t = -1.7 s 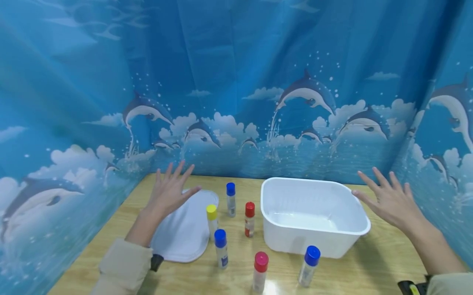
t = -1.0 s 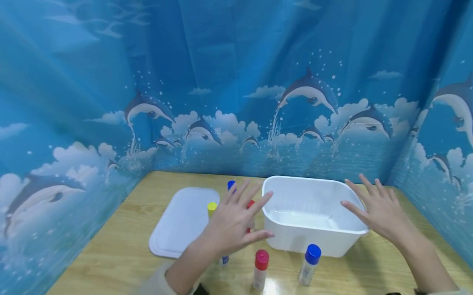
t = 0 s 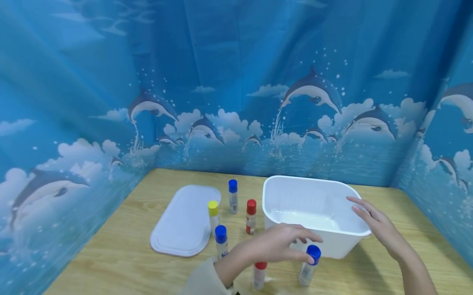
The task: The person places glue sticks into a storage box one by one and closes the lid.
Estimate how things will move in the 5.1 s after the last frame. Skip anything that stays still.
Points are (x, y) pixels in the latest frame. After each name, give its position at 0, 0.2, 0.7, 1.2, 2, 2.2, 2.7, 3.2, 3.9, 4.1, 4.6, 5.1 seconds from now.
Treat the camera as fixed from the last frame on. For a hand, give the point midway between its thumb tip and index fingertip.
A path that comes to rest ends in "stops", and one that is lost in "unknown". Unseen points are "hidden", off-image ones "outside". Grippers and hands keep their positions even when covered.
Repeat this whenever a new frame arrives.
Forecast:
blue-capped glue stick: (309, 265) (309, 266) (310, 265) (312, 264) (340, 240) (346, 225) (350, 199) (345, 207) (338, 218) (337, 221) stops
left hand: (318, 251) (317, 253) (317, 255) (320, 253) (350, 222) (356, 206) (359, 181) (351, 191) (346, 208) (344, 212) (344, 220) (344, 202)

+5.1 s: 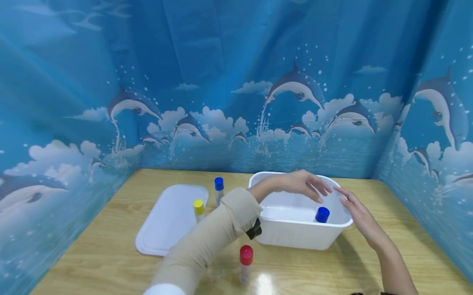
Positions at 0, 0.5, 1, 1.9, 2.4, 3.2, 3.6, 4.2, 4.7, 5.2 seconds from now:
crimson-capped glue stick: (245, 265) (245, 265) (246, 265) (256, 251) (279, 220) (299, 191) (300, 201) (302, 212) stops
left hand: (326, 196) (287, 204) (253, 248) (262, 234) (287, 199) (307, 173) (307, 187) (308, 206) (307, 214) (308, 212)

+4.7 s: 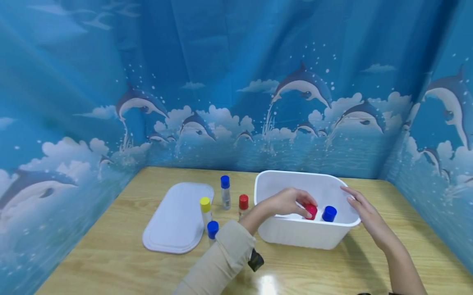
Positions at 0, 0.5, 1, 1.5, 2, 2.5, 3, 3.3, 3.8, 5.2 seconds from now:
blue-capped glue stick: (213, 234) (213, 234) (213, 234) (213, 234) (214, 240) (214, 240) (219, 236) (226, 227) (237, 214) (290, 187)
left hand: (314, 212) (315, 210) (313, 189) (254, 209) (212, 225) (215, 226) (221, 221) (229, 211) (242, 194) (296, 169)

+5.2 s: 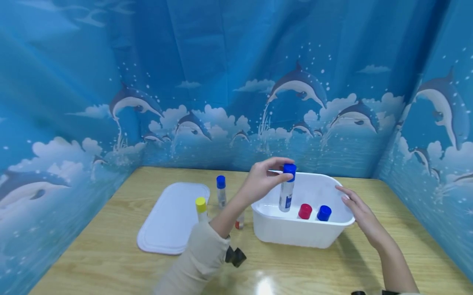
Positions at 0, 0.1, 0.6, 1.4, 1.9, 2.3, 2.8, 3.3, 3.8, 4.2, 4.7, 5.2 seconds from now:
blue-capped glue stick: (287, 188) (286, 191) (286, 202) (287, 208) stops
red-capped glue stick with red label: (240, 221) (240, 221) (240, 221) (240, 221) (240, 221) (240, 221) (240, 221) (240, 221) (240, 221) (242, 212) stops
left hand: (293, 169) (292, 173) (292, 188) (293, 202) (292, 208) (293, 209) (293, 209) (284, 187) (242, 188) (241, 197) stops

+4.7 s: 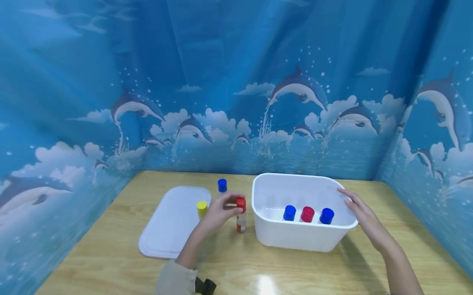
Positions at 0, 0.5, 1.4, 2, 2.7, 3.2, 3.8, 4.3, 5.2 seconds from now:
red-capped glue stick with red label: (241, 216) (241, 214) (244, 192) (254, 167) (284, 165) (291, 181) (298, 197) (300, 203) (300, 206)
left hand: (243, 202) (243, 200) (247, 175) (258, 145) (288, 145) (297, 165) (303, 185) (307, 194) (306, 197)

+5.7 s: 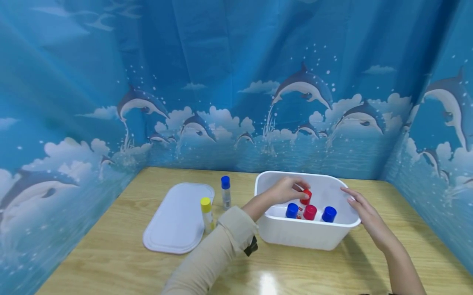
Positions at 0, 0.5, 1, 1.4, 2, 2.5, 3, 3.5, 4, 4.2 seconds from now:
yellow-capped glue stick: (208, 215) (208, 215) (208, 215) (208, 215) (210, 214) (211, 214) (215, 205) (221, 199) (233, 183) (241, 176)
left hand: (310, 193) (298, 172) (229, 173) (202, 189) (207, 202) (209, 200) (214, 189) (221, 181) (234, 163) (241, 155)

